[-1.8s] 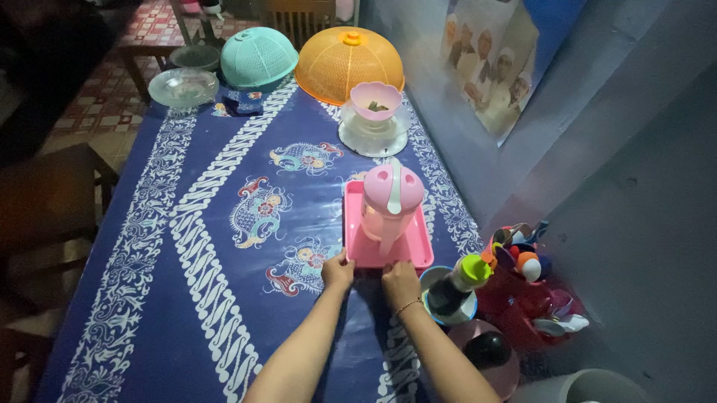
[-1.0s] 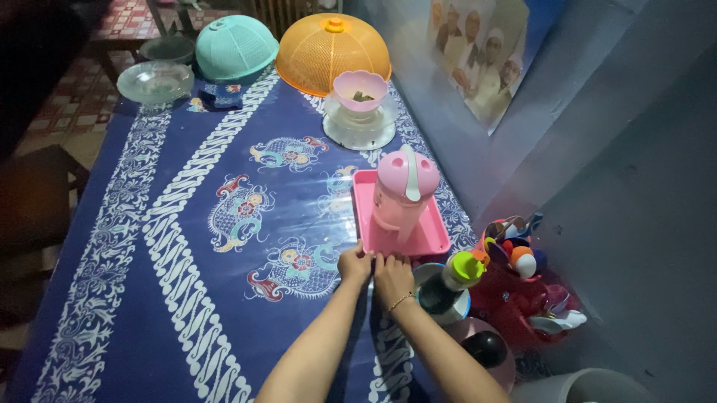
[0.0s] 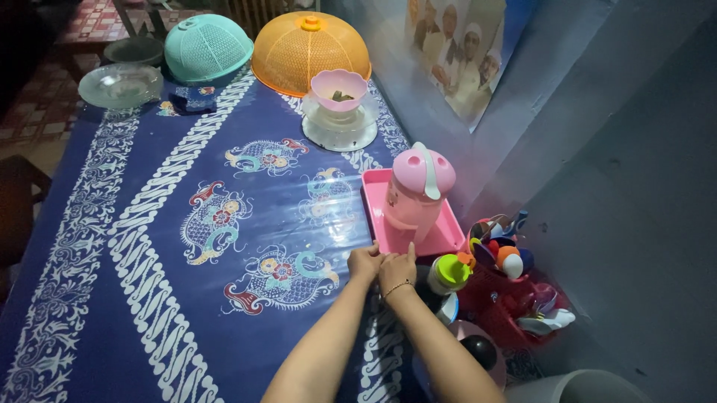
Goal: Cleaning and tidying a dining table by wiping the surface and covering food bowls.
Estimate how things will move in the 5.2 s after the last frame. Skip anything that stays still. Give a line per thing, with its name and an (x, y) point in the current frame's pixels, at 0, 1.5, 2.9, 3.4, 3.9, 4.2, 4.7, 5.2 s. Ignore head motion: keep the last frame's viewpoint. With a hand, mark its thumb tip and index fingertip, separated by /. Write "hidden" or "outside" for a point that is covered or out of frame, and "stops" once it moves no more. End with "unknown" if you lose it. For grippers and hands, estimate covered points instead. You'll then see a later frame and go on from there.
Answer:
dark wiping cloth: hidden hidden outside outside outside (372, 394) outside (355, 366)
left hand: (385, 254)/(380, 244) (339, 314)/(329, 294) outside outside outside outside outside outside
right hand: (386, 265)/(393, 255) (349, 305)/(355, 275) outside outside outside/(356, 402) (361, 401)/(364, 378) outside (346, 374)/(355, 346)

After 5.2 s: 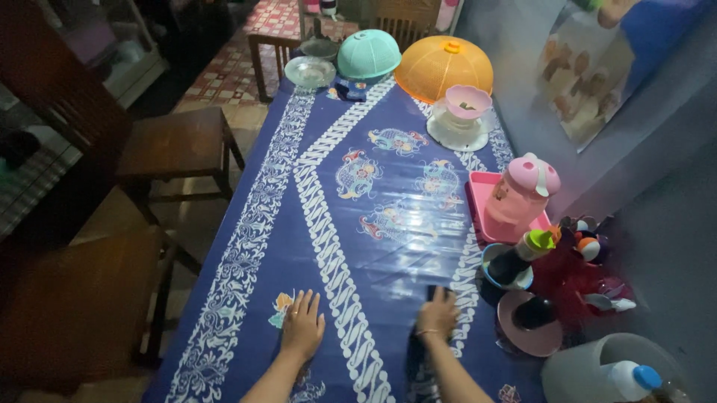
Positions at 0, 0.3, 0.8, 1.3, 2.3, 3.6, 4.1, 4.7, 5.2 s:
dark wiping cloth: (436, 299) (341, 294) (459, 292) (346, 272) (363, 251) (453, 250) (362, 234) (454, 240) (381, 221)
left hand: (323, 315)/(317, 292) (322, 302)/(319, 281) (324, 292)/(318, 271) (321, 291)/(315, 270) (327, 274)/(324, 257) (328, 263)/(326, 245) (330, 250)/(327, 230) stops
right hand: (428, 302)/(439, 286) (342, 304)/(339, 281) (452, 299)/(457, 282) (349, 284)/(346, 265) (356, 261)/(353, 245) (446, 251)/(455, 240) (360, 238)/(347, 222) (457, 233)/(468, 239) (376, 227)/(373, 212)

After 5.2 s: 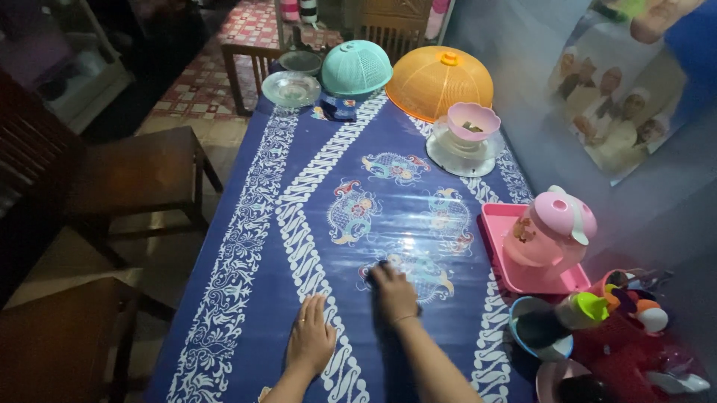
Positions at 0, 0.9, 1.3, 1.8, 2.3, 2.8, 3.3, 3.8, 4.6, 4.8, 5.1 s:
dark wiping cloth: (383, 278) (378, 267) (479, 274) (386, 259) (435, 250) (415, 250) (401, 238) (453, 244) (371, 325) (439, 339) (389, 352)
left hand: (329, 324)/(320, 295) (331, 315)/(320, 286) (333, 296)/(321, 270) (334, 295)/(322, 268) (334, 293)/(322, 265) (331, 294)/(318, 265) (332, 293)/(318, 265) (332, 293)/(318, 266) (297, 332)/(293, 304) (268, 376)/(262, 345) outside/(243, 378)
right hand: (378, 286)/(372, 268) (375, 273)/(369, 257) (466, 277)/(483, 263) (384, 264)/(378, 250) (429, 254)/(438, 243) (416, 253)/(413, 239) (398, 243)/(397, 232) (450, 250)/(447, 236) (372, 339)/(360, 318) (434, 353)/(436, 325) (386, 366)/(389, 337)

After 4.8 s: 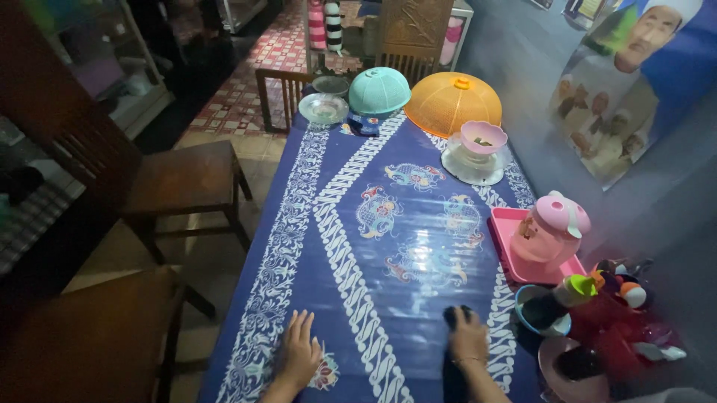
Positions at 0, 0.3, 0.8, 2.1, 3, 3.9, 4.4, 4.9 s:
dark wiping cloth: (457, 318) (413, 328) (378, 335) (372, 336) (355, 343) (349, 394) (363, 402) (341, 375)
left hand: (315, 338)/(310, 312) (302, 369)/(295, 337) (284, 374)/(277, 347) (263, 402)/(251, 369) outside/(264, 366) (252, 393)/(265, 358) (260, 385)/(268, 358) (265, 336)/(278, 314)
right hand: (453, 330)/(455, 307) (411, 340)/(414, 317) (375, 343)/(373, 324) (373, 340)/(369, 325) (349, 350)/(354, 332) (347, 397)/(353, 382) outside/(363, 387) (336, 388)/(348, 363)

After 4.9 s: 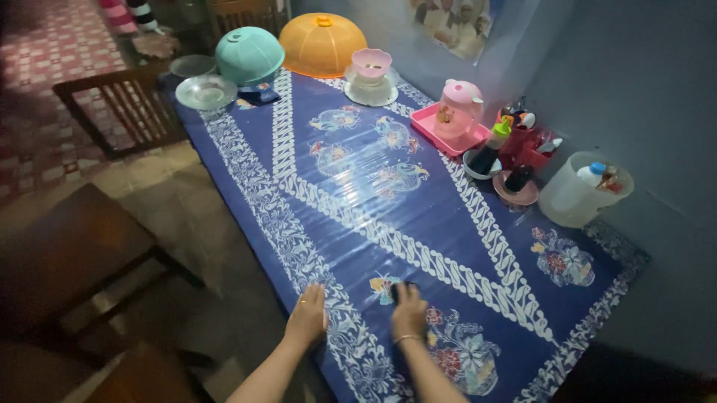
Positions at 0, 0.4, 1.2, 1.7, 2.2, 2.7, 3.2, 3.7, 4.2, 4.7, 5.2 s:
dark wiping cloth: (401, 293) (368, 284) (327, 263) (431, 274) (307, 244) (403, 263) (339, 216) (396, 232) (351, 211) (369, 214) (353, 213)
left hand: (324, 311)/(322, 287) (311, 298)/(309, 275) (306, 290)/(307, 272) (311, 263)/(310, 250) (291, 245)/(295, 227) (289, 238)/(294, 222) (289, 231)/(295, 217) (296, 220)/(297, 200) (293, 212)/(298, 191) (279, 200)/(288, 182) (281, 192)/(290, 176)
right hand: (405, 304)/(400, 282) (374, 295)/(366, 272) (327, 276)/(322, 255) (424, 280)/(435, 266) (305, 255)/(304, 236) (394, 262)/(410, 255) (338, 223)/(337, 210) (398, 225)/(400, 235) (349, 216)/(354, 203) (366, 209)/(375, 209) (348, 220)/(358, 207)

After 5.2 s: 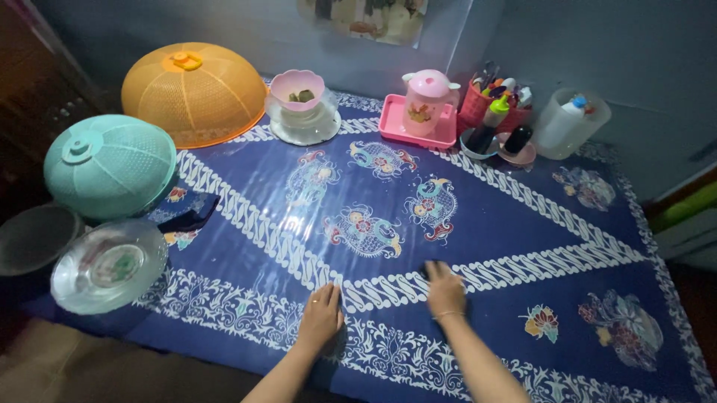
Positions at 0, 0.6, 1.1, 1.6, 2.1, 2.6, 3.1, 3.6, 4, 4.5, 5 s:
dark wiping cloth: (434, 271) (380, 261) (462, 245) (371, 254) (437, 233) (410, 226) (366, 214) (440, 224) (353, 199) (448, 190) (358, 176)
left hand: (338, 309)/(336, 284) (336, 300)/(335, 283) (343, 286)/(339, 267) (342, 284)/(338, 266) (336, 268)/(334, 250) (327, 247)/(326, 226) (322, 243)/(325, 225) (323, 225)/(326, 218) (324, 208)/(324, 191) (327, 194)/(325, 182) (328, 186)/(328, 172)
right hand: (437, 282)/(432, 260) (379, 274)/(374, 254) (456, 251)/(458, 235) (373, 259)/(365, 246) (434, 227)/(438, 228) (411, 236)/(406, 218) (366, 219)/(366, 204) (427, 229)/(439, 214) (355, 209)/(349, 192) (436, 196)/(448, 181) (362, 185)/(353, 171)

